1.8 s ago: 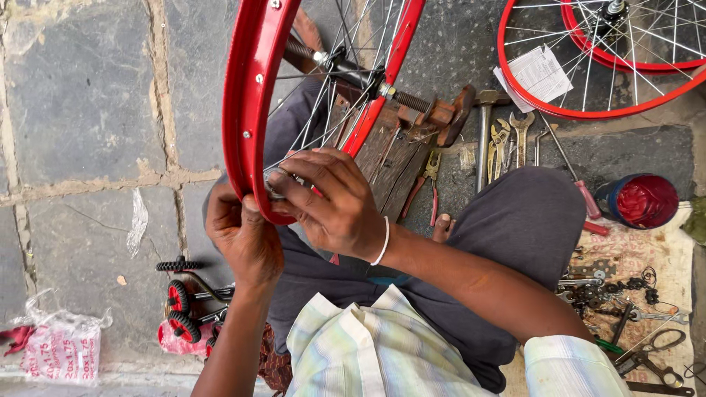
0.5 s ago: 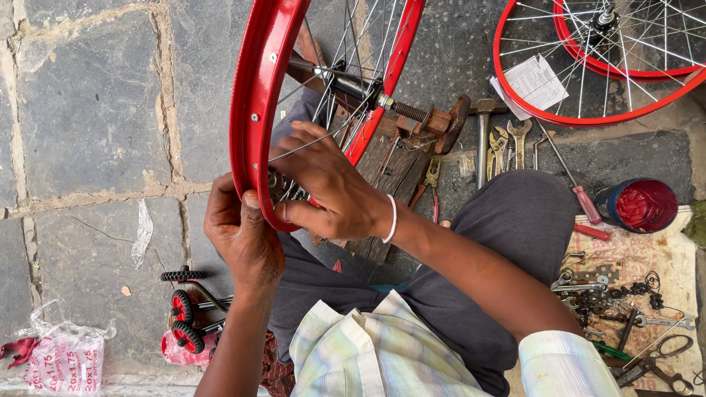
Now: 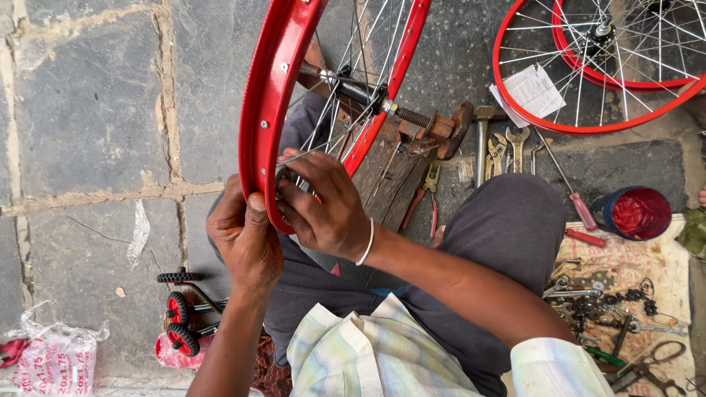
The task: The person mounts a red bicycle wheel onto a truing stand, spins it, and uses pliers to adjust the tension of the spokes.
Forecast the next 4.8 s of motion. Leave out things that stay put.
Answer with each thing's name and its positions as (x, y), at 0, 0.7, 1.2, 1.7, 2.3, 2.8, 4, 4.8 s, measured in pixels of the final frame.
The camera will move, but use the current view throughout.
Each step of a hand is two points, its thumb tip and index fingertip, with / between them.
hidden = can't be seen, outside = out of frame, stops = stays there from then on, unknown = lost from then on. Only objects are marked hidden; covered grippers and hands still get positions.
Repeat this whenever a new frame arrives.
red spoked bicycle wheel: (342, 86) (336, 73) (333, 86) (336, 71) (336, 85) (329, 82) (323, 75) (332, 81)
round metal spoke wrench: (285, 174) (288, 184) (284, 183) (282, 166) (284, 173) hidden (274, 161) (277, 177)
left hand: (259, 198)/(266, 182) (258, 200)/(264, 185) (248, 190)/(262, 167) (252, 170)/(263, 153) (252, 170)/(265, 153) (243, 163)/(265, 149) (235, 163)/(250, 156) (238, 179)/(243, 173)
right hand: (279, 203)/(284, 181) (302, 214)/(280, 170) (284, 193)/(293, 187) (282, 193)/(288, 168) (283, 185)/(291, 172) (282, 187)/(284, 175) (280, 179)/(279, 148) (284, 189)/(283, 171)

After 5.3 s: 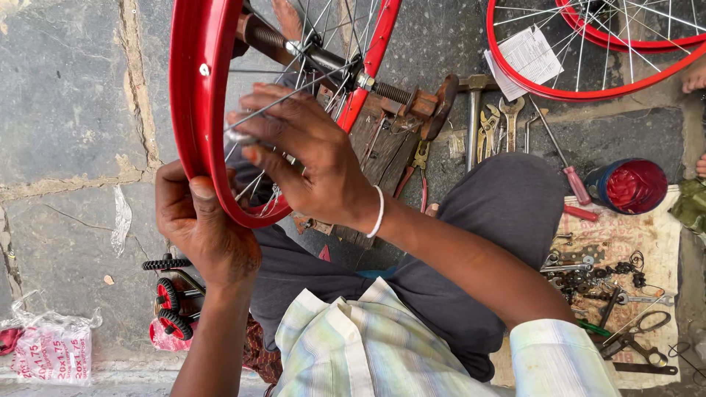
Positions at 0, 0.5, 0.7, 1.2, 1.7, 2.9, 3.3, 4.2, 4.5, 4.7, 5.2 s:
red spoked bicycle wheel: (303, 60) (311, 60) (314, 59) (308, 81) (316, 79) (305, 59) (311, 71) (289, 75) (289, 94) (297, 99) (305, 91)
round metal spoke wrench: (240, 138) (245, 172) (243, 160) hidden hidden (230, 134) (240, 146) (255, 196) hidden hidden hidden
left hand: (199, 186)/(208, 173) (210, 196)/(217, 177) (214, 195)/(218, 172) (215, 170)/(216, 147) (219, 166)/(220, 150) (196, 142)/(207, 130) (202, 160)/(215, 149) (243, 212)/(257, 197) (213, 193)/(223, 173) (211, 187)/(223, 160) (217, 171)/(235, 156)
right hand: (244, 172)/(235, 135) (248, 191)/(229, 154) (243, 173)/(247, 155) (247, 165)/(255, 153) (256, 163)/(237, 130) (238, 153)/(219, 108) (240, 176)/(242, 149) (264, 208)/(242, 185) (254, 185)/(235, 173) (254, 195)/(248, 181) (254, 175)/(248, 169)

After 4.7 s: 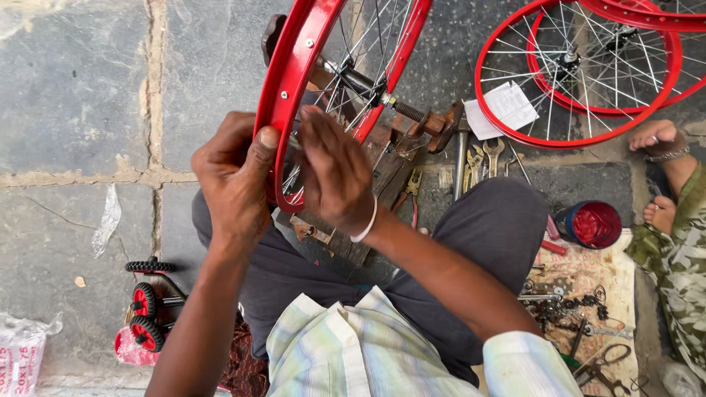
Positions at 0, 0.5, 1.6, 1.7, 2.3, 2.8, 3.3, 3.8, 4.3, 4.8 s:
red spoked bicycle wheel: (349, 77) (350, 78) (347, 71) (347, 65) (346, 76) (346, 77) (304, 81) (326, 88) (336, 83) (335, 83)
round metal spoke wrench: hidden hidden (344, 121) (354, 157) (304, 150) (329, 183) (353, 215) (362, 229) (367, 238) (329, 180)
left hand: (271, 134)/(277, 122) (273, 128)/(282, 125) (265, 162)/(273, 154) (268, 180)/(276, 167) (272, 177)/(281, 172) (272, 170)/(272, 170) (248, 165)/(262, 166) (264, 167)/(272, 170) (279, 198)/(285, 199) (276, 206)/(282, 183)
right hand: (301, 149)/(306, 128) (301, 135)/(305, 123) (333, 145)/(344, 130) (341, 175)/(353, 160) (304, 174)/(310, 143) (293, 173)/(291, 160) (427, 170)/(432, 164) (379, 261)/(373, 250) (367, 253)/(371, 250) (327, 209)/(334, 190)

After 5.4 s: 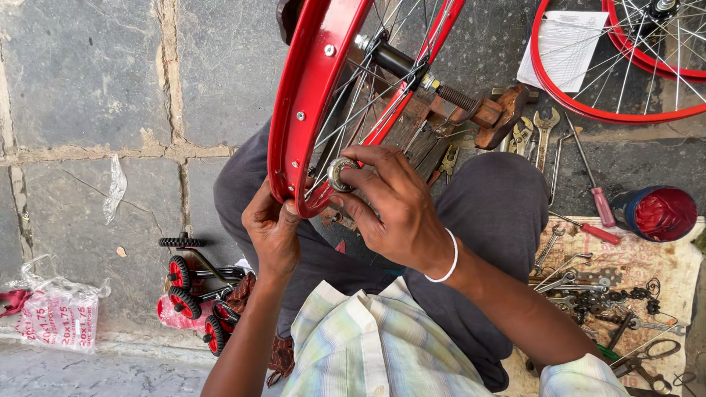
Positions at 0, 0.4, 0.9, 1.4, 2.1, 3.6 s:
red spoked bicycle wheel: (373, 55) (368, 54) (371, 53) (365, 60) (353, 54) (383, 58)
round metal spoke wrench: (343, 173) (338, 175) (313, 175) (304, 173) (303, 158) (294, 163)
left hand: (294, 205)/(296, 176) (290, 206)/(297, 186) (284, 195)/(287, 175) (272, 187)/(281, 158) (256, 186)/(257, 168) (278, 166)/(282, 143)
right hand: (335, 199)/(343, 175) (329, 202)/(337, 178) (317, 202)/(302, 156) (308, 188)/(306, 166) (306, 176)/(310, 151) (297, 156)/(306, 135)

